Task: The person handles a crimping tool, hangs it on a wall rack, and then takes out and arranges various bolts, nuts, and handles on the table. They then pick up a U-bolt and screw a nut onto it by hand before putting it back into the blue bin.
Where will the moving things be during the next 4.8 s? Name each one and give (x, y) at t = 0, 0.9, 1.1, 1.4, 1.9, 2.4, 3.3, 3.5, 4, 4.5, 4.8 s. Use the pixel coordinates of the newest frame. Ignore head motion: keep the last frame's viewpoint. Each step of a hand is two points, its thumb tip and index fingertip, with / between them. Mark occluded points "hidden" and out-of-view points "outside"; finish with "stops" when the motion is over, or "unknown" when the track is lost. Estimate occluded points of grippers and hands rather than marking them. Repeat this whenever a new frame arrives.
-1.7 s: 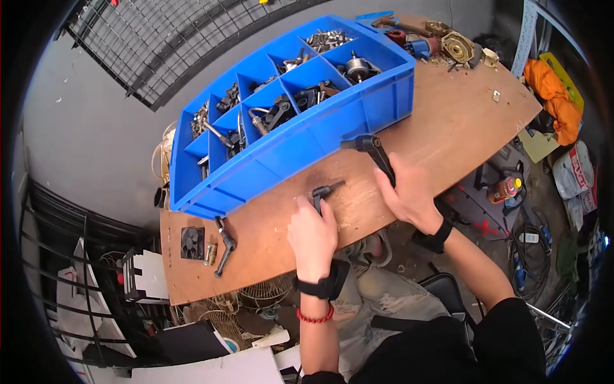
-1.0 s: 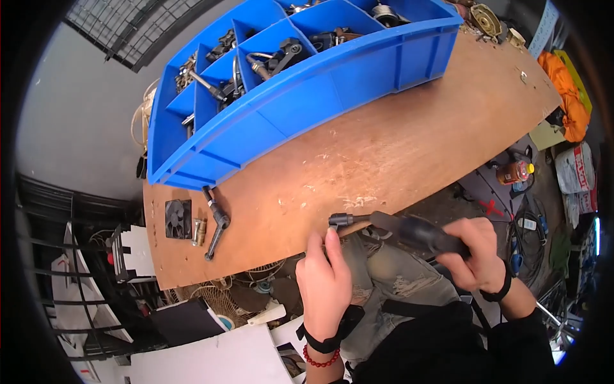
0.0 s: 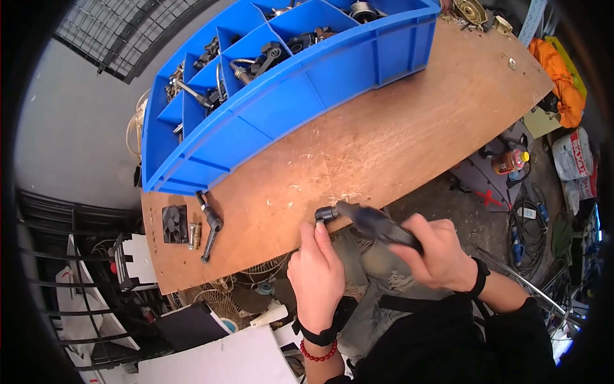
large black clamping handle: (386, 228) (399, 219) (389, 221) (392, 240) (399, 235) (410, 217) (417, 240) (380, 223) (411, 240) (397, 245) (417, 270)
right hand: (394, 249)/(406, 236) (398, 244)/(410, 235) (398, 249)/(408, 237) (391, 253)/(401, 241) (392, 258)/(403, 249) (396, 242)/(410, 239) (397, 259)/(406, 245) (386, 250)/(394, 240) (389, 265)/(395, 248) (375, 263)/(386, 252) (371, 269)/(378, 257)

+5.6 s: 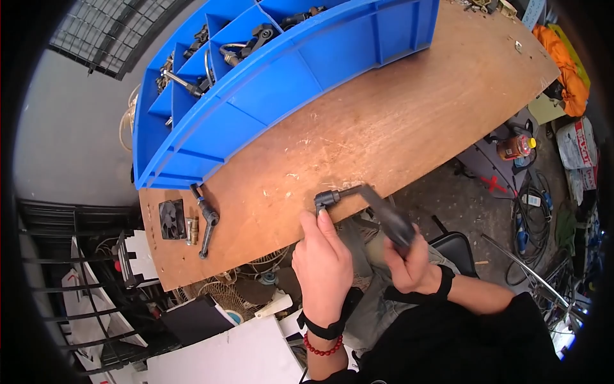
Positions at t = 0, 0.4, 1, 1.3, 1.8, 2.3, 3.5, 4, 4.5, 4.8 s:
small black clamping handle: (325, 200) (325, 200) (289, 245) (311, 224) (285, 261) (308, 217) (306, 286) (303, 259) (313, 222) (310, 229)
large black clamping handle: (397, 228) (406, 217) (407, 212) (430, 272) (392, 208) (378, 204) (381, 199) (381, 197) (383, 196) (404, 198)
left hand: (325, 214)/(322, 228) (324, 214)/(321, 228) (281, 256)/(313, 262) (307, 238)/(312, 251) (276, 280)/(297, 278) (299, 245)/(300, 245) (317, 282)/(300, 269) (308, 275)/(296, 261) (311, 242)/(320, 240) (300, 245)/(324, 252)
right hand: (379, 251)/(386, 240) (394, 245)/(401, 238) (395, 237)/(396, 221) (398, 271)/(410, 256) (395, 228)/(393, 240) (382, 225)/(380, 233) (384, 219)/(382, 224) (384, 218)/(379, 218) (386, 217)/(384, 219) (410, 220)/(403, 230)

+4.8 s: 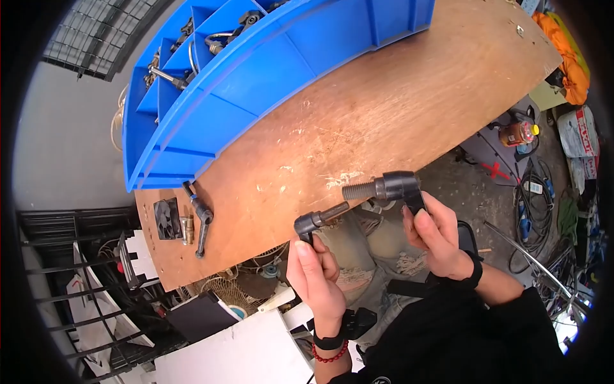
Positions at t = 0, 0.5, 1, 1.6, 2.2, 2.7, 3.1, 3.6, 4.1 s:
small black clamping handle: (306, 226) (292, 238) (275, 243) (285, 244) (357, 239) (386, 213) (360, 9) (338, 150) (269, 180)
large black clamping handle: (408, 190) (438, 201) (436, 197) (379, 230) (385, 220) (395, 187) outside (326, 168) (258, 195)
left hand: (296, 244)/(323, 250) (281, 258)/(310, 261) (270, 263)/(297, 268) (274, 268)/(301, 264) (361, 278)/(352, 254) (379, 293)/(363, 263) (322, 274)/(304, 261) (329, 214)/(295, 214) (330, 214)/(296, 211)
right hand: (415, 214)/(406, 224) (449, 230)/(428, 234) (436, 233)/(418, 231) (398, 251)/(388, 250) (380, 283)/(379, 236) (379, 240)/(391, 219) (359, 40)/(362, 0) (356, 178)/(333, 160) (272, 213)/(267, 189)

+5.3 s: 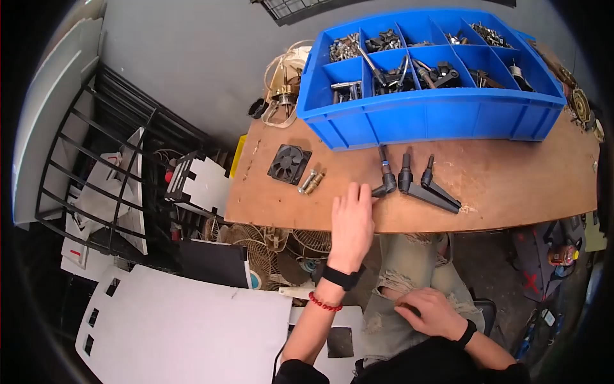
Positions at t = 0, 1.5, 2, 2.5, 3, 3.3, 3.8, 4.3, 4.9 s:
silver hex bolt with nut: (307, 180) (336, 171) (415, 247) (431, 255) (427, 261) (425, 266) (348, 181) (357, 173) (357, 173)
brass cylindrical fitting: (314, 183) (354, 164) (308, 173) stops
left hand: (366, 202)/(365, 198) (336, 170)/(337, 176) (418, 248)/(423, 238) (433, 258)/(428, 237) (413, 260)/(412, 249) (410, 264)/(408, 278) (341, 185)/(347, 209) (330, 177)/(322, 191) (329, 186)/(320, 193)
right hand: (402, 311)/(404, 306) (397, 307)/(392, 294) (427, 278)/(445, 250) (449, 260)/(457, 238) (443, 265)/(448, 246) (439, 266)/(441, 255) (441, 286)/(443, 278) (446, 269)/(449, 261) (347, 81)/(357, 73)

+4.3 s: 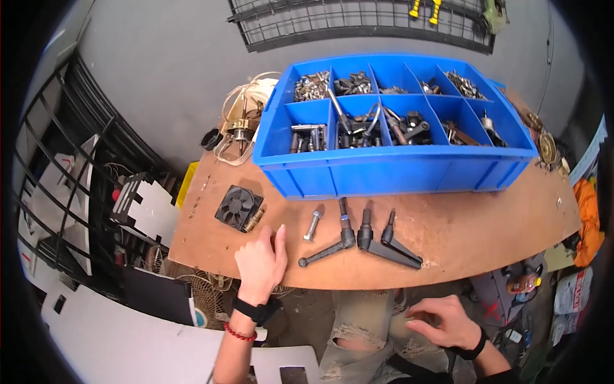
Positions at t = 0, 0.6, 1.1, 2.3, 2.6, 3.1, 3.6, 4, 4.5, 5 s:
shiny steel cylindrical pin: (306, 128) (306, 128) (299, 127) (409, 214) (409, 232) (427, 224) stops
right hand: (410, 324)/(412, 316) (316, 130)/(328, 122) (300, 132)/(306, 127) (407, 227)/(407, 204) (410, 241)/(415, 222) (443, 183)/(432, 204) (419, 226)/(428, 210) (425, 224)/(431, 210) (420, 236)/(426, 221) (422, 240)/(429, 223)

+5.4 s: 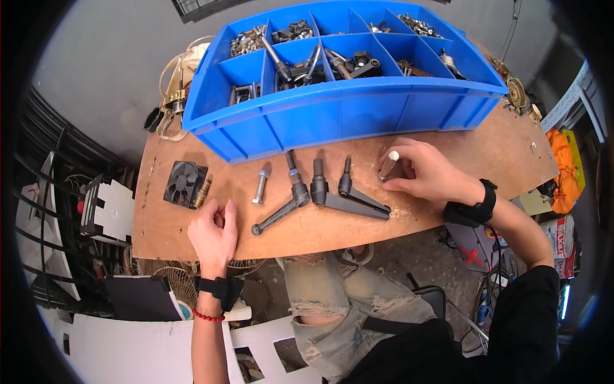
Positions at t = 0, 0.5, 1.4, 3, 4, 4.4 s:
shiny steel cylindrical pin: (389, 164) (389, 161) (400, 148) (395, 158) (387, 153) (401, 126)
right hand: (391, 189)/(389, 168) (388, 179)/(390, 161) (400, 153)/(409, 141) (393, 179)/(397, 163) (385, 167)/(374, 158) (395, 132)/(387, 131)

